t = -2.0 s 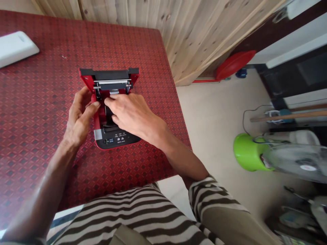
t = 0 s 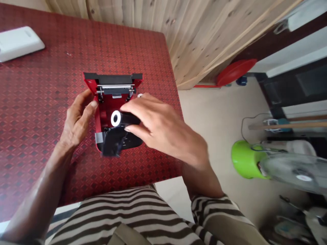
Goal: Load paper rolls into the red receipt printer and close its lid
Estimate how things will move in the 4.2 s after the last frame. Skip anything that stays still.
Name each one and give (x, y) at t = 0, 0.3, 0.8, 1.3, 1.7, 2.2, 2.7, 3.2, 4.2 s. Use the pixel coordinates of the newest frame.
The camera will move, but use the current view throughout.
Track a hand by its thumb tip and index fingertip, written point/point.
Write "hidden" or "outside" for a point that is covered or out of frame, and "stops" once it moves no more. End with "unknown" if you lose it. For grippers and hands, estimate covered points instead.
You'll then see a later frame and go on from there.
red and black receipt printer with hinged lid: (115, 112) (115, 113) (115, 113) (115, 113) (119, 114) (118, 119) stops
black paper roll with white core: (124, 119) (110, 115) (111, 117) (115, 117) (118, 117) hidden hidden hidden hidden
left hand: (96, 104)/(98, 93) (80, 106)/(85, 98) (81, 106)/(90, 101) unknown
right hand: (131, 124)/(119, 117) (117, 111)/(110, 113) (117, 112)/(112, 115) (122, 131)/(117, 136) (131, 138)/(123, 135) (131, 140)/(126, 137) (134, 142)/(129, 138) (143, 152)/(140, 148) (132, 148)/(139, 133)

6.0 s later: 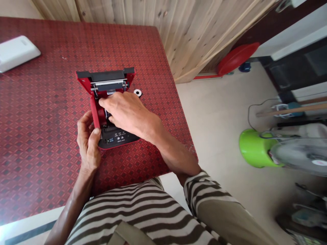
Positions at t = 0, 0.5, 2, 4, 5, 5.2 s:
red and black receipt printer with hinged lid: (110, 111) (112, 110) (114, 110) (112, 110) (114, 115) (115, 116)
black paper roll with white core: (137, 93) hidden (137, 94) (115, 115) hidden hidden
black paper roll with white core: (109, 112) (128, 107) (146, 119) stops
left hand: (98, 129)/(95, 112) (99, 129)/(94, 112) (100, 129)/(94, 111) (80, 76)/(73, 50) (116, 144)/(115, 123) (110, 142)/(113, 122)
right hand: (108, 107)/(104, 110) (126, 115)/(119, 101) (136, 98)/(134, 91) (127, 127)/(120, 130) (132, 132)/(126, 132) (133, 135)/(128, 133)

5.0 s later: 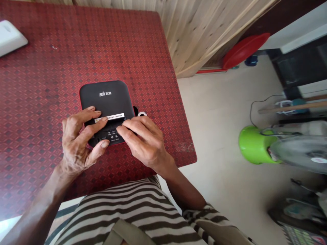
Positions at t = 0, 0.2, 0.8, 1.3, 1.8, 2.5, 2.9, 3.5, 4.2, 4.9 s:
red and black receipt printer with hinged lid: (107, 113) (107, 113) (108, 113) (108, 114) (107, 114) (104, 107) stops
black paper roll with white core: hidden hidden hidden hidden (110, 112) (103, 109) (102, 109) (144, 75) (138, 87) (138, 87)
black paper roll with white core: (142, 115) (142, 115) (142, 115) (142, 115) (142, 115) (142, 115) (142, 115) (142, 115) (142, 115) (120, 118)
left hand: (108, 143)/(107, 122) (100, 142)/(104, 121) (95, 134)/(81, 111) (93, 134)/(82, 112) (96, 135)/(82, 112) (73, 118)/(83, 106) (71, 119)/(85, 107) (69, 118)/(86, 107) (71, 118)/(88, 107) (70, 119)/(87, 109)
right hand: (125, 131)/(118, 131) (126, 135)/(120, 133) (128, 144)/(129, 147) (128, 144)/(128, 146) (127, 143)/(128, 147) (103, 102)/(100, 104) (104, 104)/(101, 106) (138, 79)/(144, 75) (147, 121)/(147, 110) (124, 128)/(114, 116)

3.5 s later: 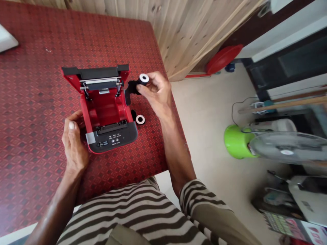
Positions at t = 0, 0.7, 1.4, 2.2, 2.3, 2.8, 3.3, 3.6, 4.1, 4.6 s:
red and black receipt printer with hinged lid: (104, 112) (104, 112) (104, 112) (104, 112) (104, 112) (104, 112) (104, 112) (107, 117) stops
black paper roll with white core: (143, 81) (136, 92) stops
black paper roll with white core: (139, 120) (139, 120) (123, 123) (103, 114) (103, 115) (105, 114) (110, 117) (111, 123) hidden hidden
left hand: (69, 123)/(85, 111) (71, 123)/(87, 112) (70, 124)/(86, 114) (72, 124)/(86, 113) (71, 124)/(86, 113) (70, 124)/(87, 113) (22, 80)/(53, 66) (56, 77)/(85, 80) (99, 122)/(80, 92) (100, 119)/(88, 95)
right hand: (136, 84)/(142, 81) (146, 124)/(145, 113) (127, 132)/(118, 121) (104, 108)/(101, 111) (105, 106)/(101, 111) (107, 133)/(99, 130) (120, 131)/(114, 134) (116, 141)/(111, 139) (119, 142)/(113, 140) (120, 142)/(115, 139)

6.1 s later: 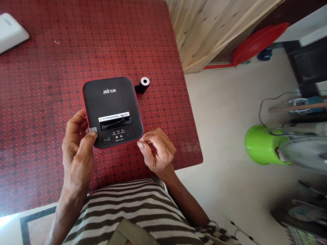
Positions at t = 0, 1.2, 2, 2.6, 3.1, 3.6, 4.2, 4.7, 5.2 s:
red and black receipt printer with hinged lid: (112, 112) (108, 104) stops
black paper roll with white core: (144, 84) (144, 84) (144, 84) (144, 84) (144, 84) (144, 84) (144, 84) (145, 82) (110, 110)
black paper roll with white core: hidden (105, 104) (105, 110) (112, 106) (143, 111) (145, 113) (145, 111) stops
left hand: (96, 131)/(90, 111) (69, 112)/(73, 104) (70, 116)/(77, 109) (72, 115)/(80, 109) (76, 116)/(82, 109) (78, 117)/(84, 109) (79, 116)/(84, 110) (79, 116)/(83, 109) (79, 118)/(83, 111)
right hand: (140, 141)/(141, 146) (110, 104)/(106, 103) (107, 103)/(105, 108) (118, 115)/(119, 107) (140, 118)/(141, 109) (144, 119)/(143, 113) (150, 119)/(151, 105) (141, 89)/(142, 81) (118, 112)/(111, 107)

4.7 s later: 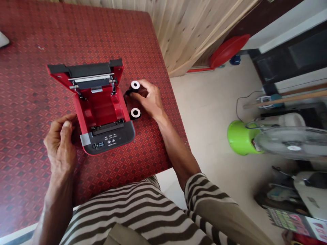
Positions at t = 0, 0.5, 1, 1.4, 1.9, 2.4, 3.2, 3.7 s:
red and black receipt printer with hinged lid: (100, 110) (100, 110) (100, 110) (100, 110) (100, 110) (104, 116) (103, 118) (104, 119)
black paper roll with white core: (134, 87) (101, 116) (99, 116) (99, 117) (102, 116) (107, 124) hidden hidden
left hand: (69, 123)/(74, 116) (70, 126)/(73, 118) (72, 126)/(76, 119) (73, 126)/(75, 119) (56, 112)/(61, 102) (65, 89)/(79, 94) (96, 124)/(80, 96) (80, 133)/(77, 111)
right hand: (131, 94)/(131, 86) (109, 118)/(103, 113) (103, 107)/(101, 114) (101, 117)/(99, 118) (108, 130)/(108, 135) (124, 138)/(116, 141) (122, 137)/(115, 139) (140, 136)/(140, 139)

